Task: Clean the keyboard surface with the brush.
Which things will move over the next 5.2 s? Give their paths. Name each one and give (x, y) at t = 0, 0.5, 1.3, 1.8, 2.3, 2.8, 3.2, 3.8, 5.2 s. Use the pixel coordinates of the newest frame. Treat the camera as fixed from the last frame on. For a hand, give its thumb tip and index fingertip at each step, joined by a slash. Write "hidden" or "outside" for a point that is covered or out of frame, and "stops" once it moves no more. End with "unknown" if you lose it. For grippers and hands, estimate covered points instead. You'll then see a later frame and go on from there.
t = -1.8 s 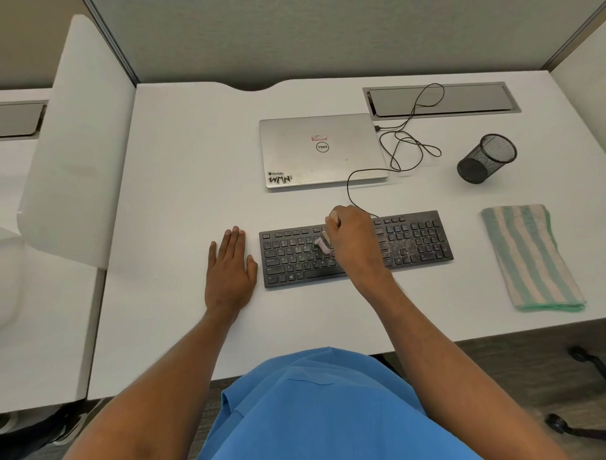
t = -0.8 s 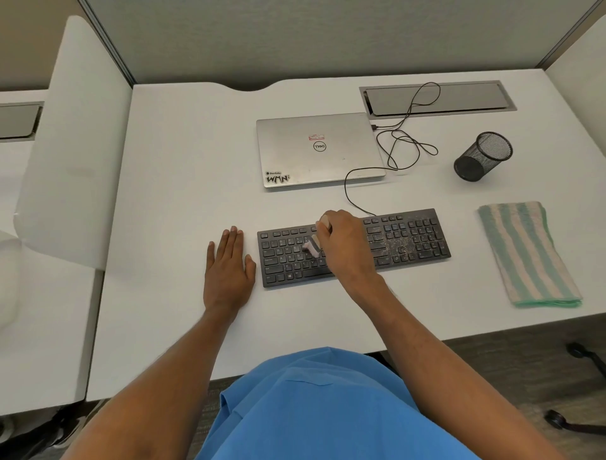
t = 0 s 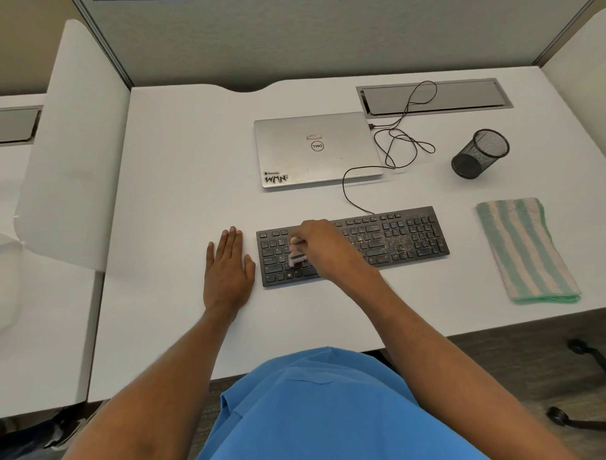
small wooden-handled paintbrush: (297, 251) (314, 246) (323, 254) (327, 257) (352, 252) (360, 259) (332, 260) (318, 245) (315, 247)
right hand: (302, 244)/(292, 244) (324, 237)/(318, 240) (328, 239)/(324, 236) (334, 242)/(332, 252) (358, 245)/(351, 246) (368, 250)/(359, 249) (341, 250)/(334, 249) (326, 234)/(320, 233) (321, 235)/(313, 236)

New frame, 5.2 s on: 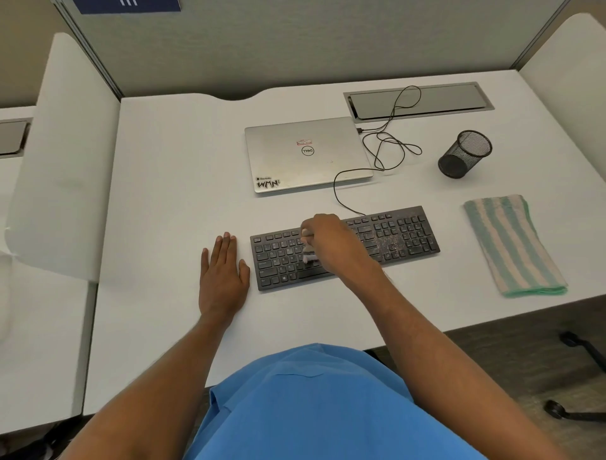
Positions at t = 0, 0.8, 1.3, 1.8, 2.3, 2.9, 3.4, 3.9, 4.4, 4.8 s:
small wooden-handled paintbrush: (309, 248) (330, 242) (329, 243) (307, 239) (311, 237) (306, 238) (331, 239) (325, 234) (326, 242) (325, 232)
right hand: (314, 237)/(307, 238) (335, 231)/(329, 231) (338, 229)/(333, 227) (314, 227)/(307, 228) (317, 228)/(307, 232) (316, 232)/(305, 239) (336, 218)/(338, 231) (334, 215)/(336, 231) (335, 220)/(338, 237) (338, 217)/(341, 237)

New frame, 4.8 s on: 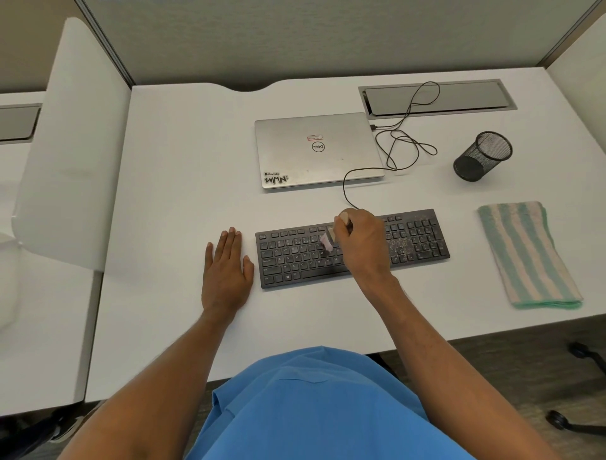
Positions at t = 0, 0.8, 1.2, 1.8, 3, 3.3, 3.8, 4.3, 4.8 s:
small wooden-handled paintbrush: (331, 234) (325, 234) (325, 237) (328, 249) (315, 225) (333, 225) (319, 225) (331, 208) (359, 211)
right hand: (346, 219)/(348, 240) (335, 223)/(336, 242) (338, 225)/(337, 243) (339, 236)/(331, 238) (324, 220)/(319, 221) (350, 213)/(341, 215) (330, 215)/(323, 218) (337, 201)/(331, 204) (363, 195)/(356, 197)

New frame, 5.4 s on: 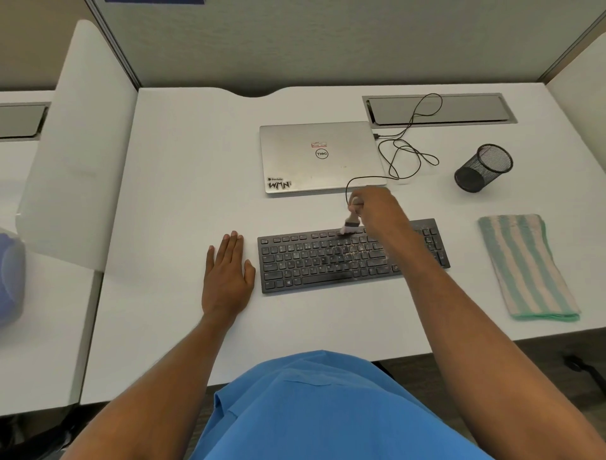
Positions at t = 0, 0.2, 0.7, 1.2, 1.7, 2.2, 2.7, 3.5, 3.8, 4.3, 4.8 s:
small wooden-handled paintbrush: (353, 218) (348, 213) (346, 219) (341, 226) (344, 237) (347, 229) (342, 238) (321, 238) (346, 237) (340, 239) (342, 250)
right hand: (361, 202)/(354, 204) (358, 195)/(358, 209) (354, 200)/(354, 216) (348, 206)/(352, 224) (352, 210)/(354, 227) (357, 207)/(357, 224) (353, 213)/(354, 231) (330, 224)/(327, 231) (353, 222)/(345, 223) (351, 225)/(345, 229) (350, 225)/(353, 241)

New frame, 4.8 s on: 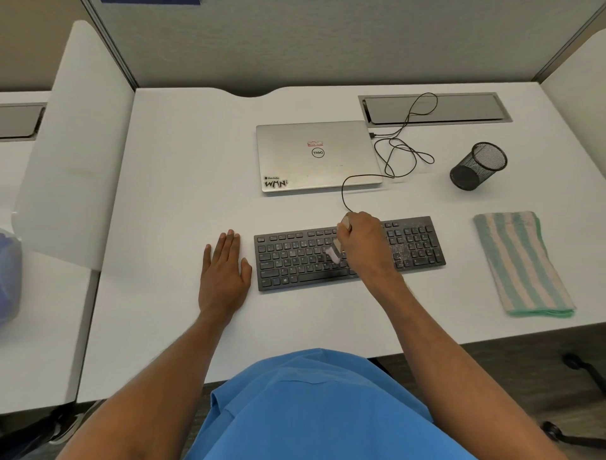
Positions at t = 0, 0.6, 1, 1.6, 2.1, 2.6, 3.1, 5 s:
small wooden-handled paintbrush: (337, 247) (336, 237) (342, 237) (345, 235) (350, 238) (350, 238) (351, 255) (332, 259)
right hand: (346, 222)/(349, 238) (350, 221)/(348, 237) (353, 219)/(355, 237) (356, 219)/(360, 237) (361, 220)/(364, 239) (359, 220)/(362, 238) (356, 228)/(359, 243) (338, 245)/(335, 247)

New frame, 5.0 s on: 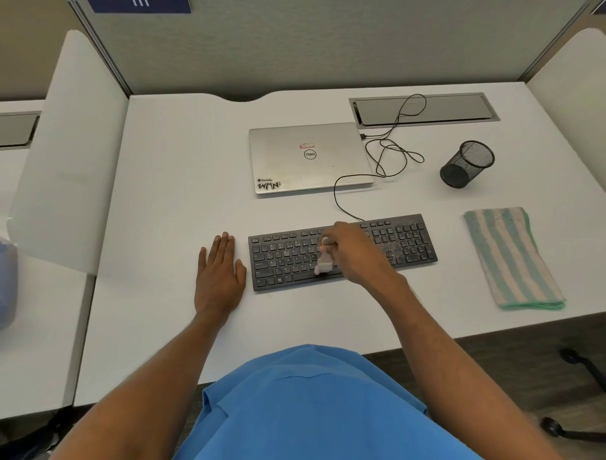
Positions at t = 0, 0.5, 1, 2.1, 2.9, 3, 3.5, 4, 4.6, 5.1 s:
small wooden-handled paintbrush: (325, 258) (348, 251) (356, 253) (362, 259) (337, 252) (328, 256) (329, 248) (340, 243) stops
right hand: (331, 244)/(328, 246) (352, 237)/(344, 234) (364, 233)/(355, 232) (361, 248)/(356, 245) (344, 242)/(334, 244) (339, 245)/(331, 247) (337, 236)/(329, 237) (348, 229)/(343, 231) (350, 232)/(345, 229) (346, 233)/(340, 233)

